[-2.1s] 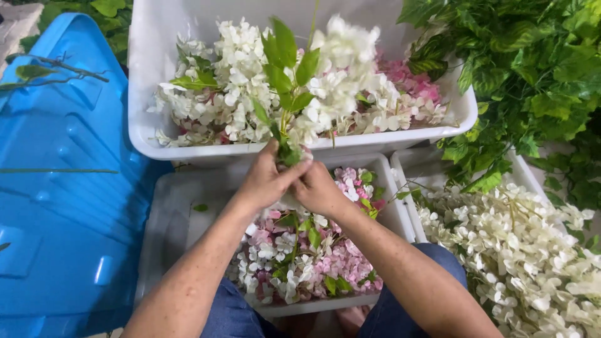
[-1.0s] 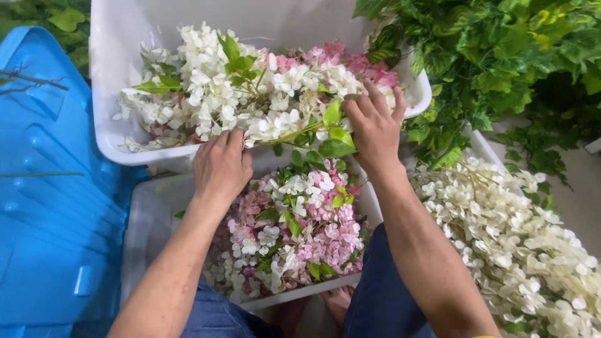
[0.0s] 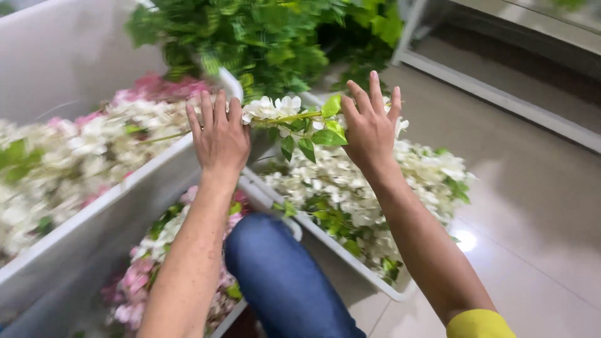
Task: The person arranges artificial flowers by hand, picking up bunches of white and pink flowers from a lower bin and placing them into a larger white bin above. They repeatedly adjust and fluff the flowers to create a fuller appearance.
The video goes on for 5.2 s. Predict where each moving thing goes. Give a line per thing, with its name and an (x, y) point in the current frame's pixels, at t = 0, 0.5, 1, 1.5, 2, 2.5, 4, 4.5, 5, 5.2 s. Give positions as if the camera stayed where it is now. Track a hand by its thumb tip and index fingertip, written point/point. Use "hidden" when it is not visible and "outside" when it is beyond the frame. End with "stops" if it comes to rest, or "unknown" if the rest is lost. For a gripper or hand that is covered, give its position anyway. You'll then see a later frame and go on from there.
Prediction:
white artificial flower stem with green leaves: (296, 117) (393, 145) (390, 178) (388, 183) (401, 174) (408, 181) hidden hidden hidden hidden
left hand: (244, 123)/(234, 101) (356, 150)/(360, 120) (369, 188)/(374, 170) (365, 196)/(367, 181) (373, 185)/(379, 164) (423, 132)/(412, 108) (87, 225)/(73, 222) (40, 247)/(24, 254) (94, 228)/(76, 237) (46, 206)/(40, 183)
right hand: (357, 115)/(344, 103) (432, 178)/(436, 146) (401, 209)/(414, 176) (387, 216)/(407, 190) (393, 205)/(422, 171) (430, 143)/(454, 117) (37, 252)/(26, 234) (58, 245)/(57, 234) (62, 236)/(63, 226) (73, 225)/(74, 217)

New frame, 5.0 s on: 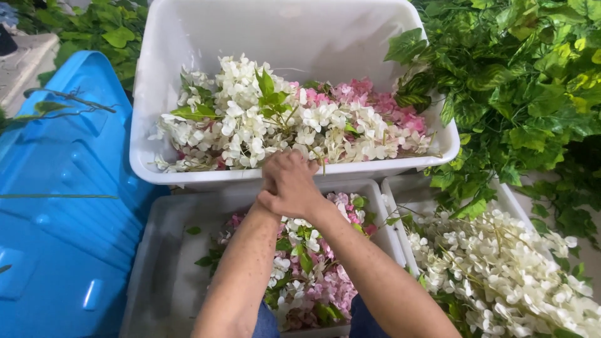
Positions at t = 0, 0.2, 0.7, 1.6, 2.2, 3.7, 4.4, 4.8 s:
white artificial flower stem with green leaves: (246, 113) (246, 113) (248, 116) (260, 134) (252, 123) (231, 93) (237, 141) (234, 146)
white artificial blossom spray: (193, 125) (193, 125) (193, 125) (201, 146) (201, 131) (177, 94) (177, 148) (177, 154)
left hand: (290, 184)/(279, 184) (288, 154)/(294, 135) (291, 138)/(287, 137) (302, 211)/(306, 212) (279, 182)/(278, 151) (267, 138)/(271, 135) (296, 185)/(290, 180) (289, 191)/(283, 182)
right hand: (271, 176)/(274, 168) (280, 173)/(282, 166) (305, 173)/(307, 161) (291, 167)/(301, 157) (306, 168)/(304, 165) (298, 160)/(296, 157) (264, 165)/(258, 152) (282, 162)/(273, 158)

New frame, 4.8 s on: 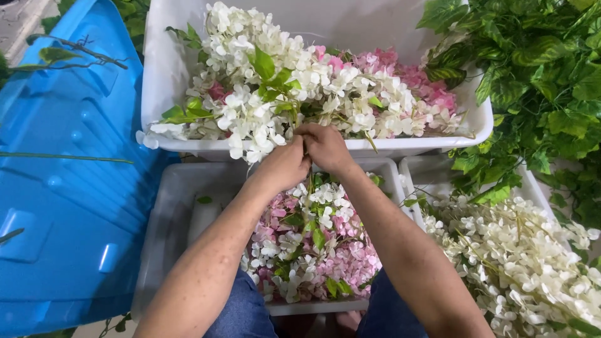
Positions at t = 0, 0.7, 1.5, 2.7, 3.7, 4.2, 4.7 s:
white artificial flower stem with green leaves: (254, 115) (246, 87) (237, 97) (296, 55) (330, 86) (332, 96) (312, 96)
white artificial blossom spray: (193, 120) (191, 89) (184, 104) (211, 50) (265, 63) (254, 69) (230, 79)
left hand: (311, 167)/(304, 156) (272, 125)/(266, 95) (278, 128)/(272, 134) (288, 105)/(300, 110) (327, 170)/(329, 140) (313, 136)/(307, 88) (276, 108)/(246, 83)
right hand: (302, 135)/(292, 130) (317, 167)/(306, 147) (314, 186)/(307, 179) (324, 104)/(321, 91) (346, 101)/(345, 106) (312, 145)/(318, 152) (319, 151)/(318, 144)

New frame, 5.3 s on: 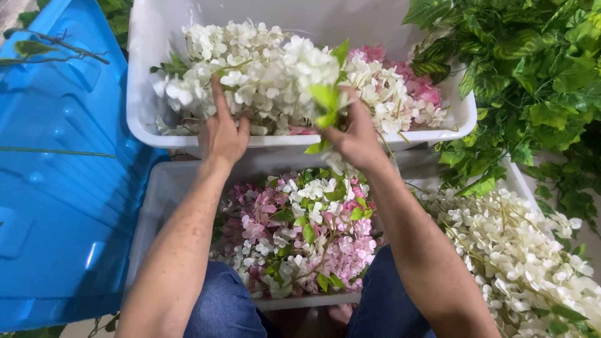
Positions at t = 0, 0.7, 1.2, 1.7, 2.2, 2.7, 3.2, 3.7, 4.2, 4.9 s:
white artificial flower stem with green leaves: (310, 84) (286, 98) (287, 98) (302, 108) (303, 97) (300, 100) (306, 98) (319, 129) (323, 140) (310, 117)
white artificial blossom spray: (221, 83) (215, 67) (220, 86) (225, 101) (221, 94) (223, 78) (236, 69) (253, 112) (235, 98) (217, 87)
left hand: (243, 114)/(215, 79) (274, 124)/(270, 114) (312, 158)/(302, 137) (308, 162)/(308, 128) (272, 137)/(266, 98) (253, 112)/(255, 99) (283, 139)/(284, 116) (324, 197)/(330, 167) (319, 152)/(302, 130) (259, 130)/(251, 95)
right hand: (321, 131)/(325, 97) (300, 155)/(281, 124) (313, 136)/(315, 98) (307, 163)/(295, 136) (308, 122)/(305, 115) (309, 134)/(307, 123) (312, 135)/(318, 106) (319, 142)/(311, 130) (316, 99)/(299, 122) (326, 139)/(325, 135)

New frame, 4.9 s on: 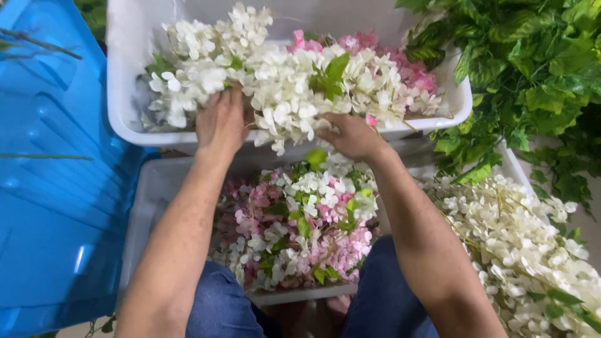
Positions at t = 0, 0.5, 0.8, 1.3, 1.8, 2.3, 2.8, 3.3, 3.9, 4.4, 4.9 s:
white artificial flower stem with green leaves: (300, 111) (327, 99) (360, 88) (349, 103) (319, 120) (330, 117) (342, 133) (321, 148) (327, 142) (341, 141) (346, 141)
white artificial blossom spray: (202, 83) (213, 76) (231, 74) (217, 84) (216, 118) (207, 136) (201, 133) stops
left hand: (248, 126)/(239, 90) (236, 103)/(224, 88) (216, 101)/(195, 90) (220, 105)/(196, 92) (292, 139)/(286, 101) (311, 158)/(301, 130) (289, 165)/(307, 126) (295, 166)/(303, 127) (307, 177)/(300, 126) (342, 208)/(351, 162) (319, 186)/(322, 167)
right hand: (318, 133)/(317, 129) (346, 93)/(342, 92) (396, 77)/(390, 87) (354, 101)/(354, 96) (327, 134)/(315, 127) (347, 124)/(341, 112) (355, 117)/(347, 107) (308, 147)/(305, 129) (318, 107)/(316, 106) (375, 70)/(377, 78) (412, 79)/(417, 74)

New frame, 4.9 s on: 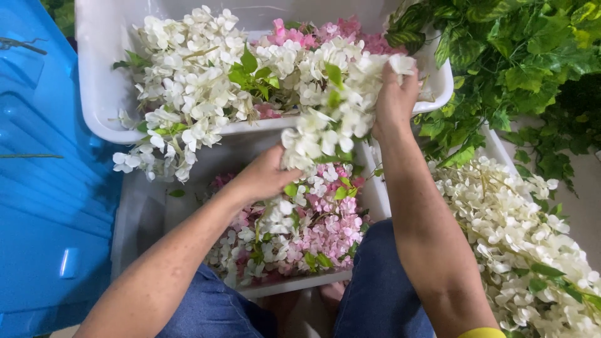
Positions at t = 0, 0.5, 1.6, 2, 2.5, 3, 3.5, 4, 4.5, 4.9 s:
white artificial flower stem with green leaves: (329, 127) (289, 132) (464, 131) outside outside (548, 320) (522, 314) (554, 305) stops
left hand: (303, 173)/(306, 154) (280, 163)/(261, 138) (382, 124)/(419, 71) outside outside (507, 308)/(547, 291) (495, 312)/(518, 291) outside outside (572, 210)/(555, 129)
right hand: (391, 60)/(397, 55) (343, 102)/(313, 68) (560, 171)/(557, 161) outside outside outside outside outside outside (547, 195)/(590, 148)

